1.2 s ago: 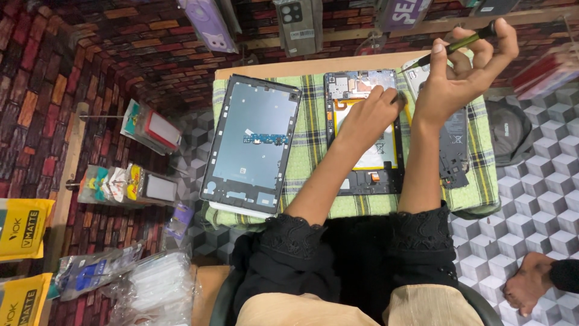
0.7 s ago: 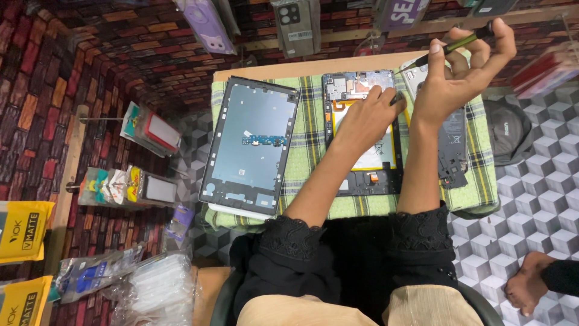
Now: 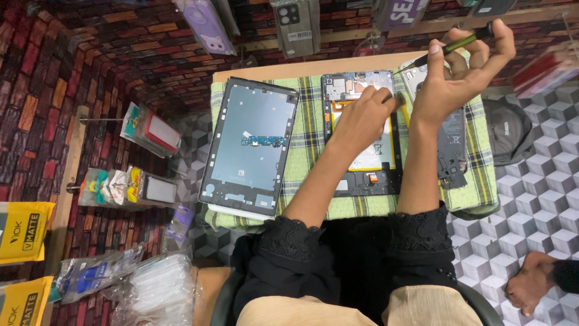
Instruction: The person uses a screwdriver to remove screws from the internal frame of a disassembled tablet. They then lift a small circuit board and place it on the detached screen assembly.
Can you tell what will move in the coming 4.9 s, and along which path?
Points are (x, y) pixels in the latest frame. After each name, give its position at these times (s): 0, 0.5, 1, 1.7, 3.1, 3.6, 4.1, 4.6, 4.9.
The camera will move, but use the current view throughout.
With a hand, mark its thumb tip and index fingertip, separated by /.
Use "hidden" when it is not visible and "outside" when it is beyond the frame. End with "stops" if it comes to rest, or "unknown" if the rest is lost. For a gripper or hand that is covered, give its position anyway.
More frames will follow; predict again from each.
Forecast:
black and green screwdriver: (446, 50) (434, 45) (446, 75) (418, 48) (413, 49) (410, 48) (414, 52) (410, 52) (409, 49)
left hand: (379, 112)/(390, 105) (374, 102)/(381, 95) (377, 102)/(382, 97) (356, 90)/(355, 90) (361, 96)/(357, 94) stops
right hand: (434, 45)/(491, 33) (421, 47)/(477, 21) (437, 72)/(493, 49) (406, 48)/(441, 22) (411, 52)/(438, 28) (410, 50)/(434, 26) (416, 50)/(441, 20) (407, 52)/(436, 26) (406, 55)/(431, 25)

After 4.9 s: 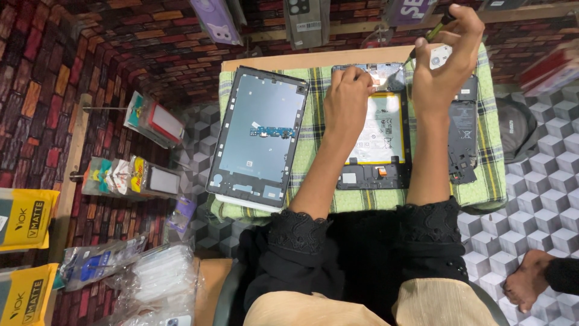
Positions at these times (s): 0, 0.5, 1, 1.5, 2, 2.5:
black and green screwdriver: (427, 40) (433, 40) (427, 38) (416, 42) (426, 40) (434, 23)
left hand: (373, 88)/(369, 84) (373, 87)/(369, 84) (373, 87)/(369, 84) (381, 76)/(379, 64) (370, 77)/(366, 72) (264, 142)/(262, 130)
right hand: (423, 46)/(452, 15) (433, 46)/(463, 14) (419, 41)/(452, 14) (403, 50)/(460, 8) (411, 44)/(474, 11) (426, 22)/outside

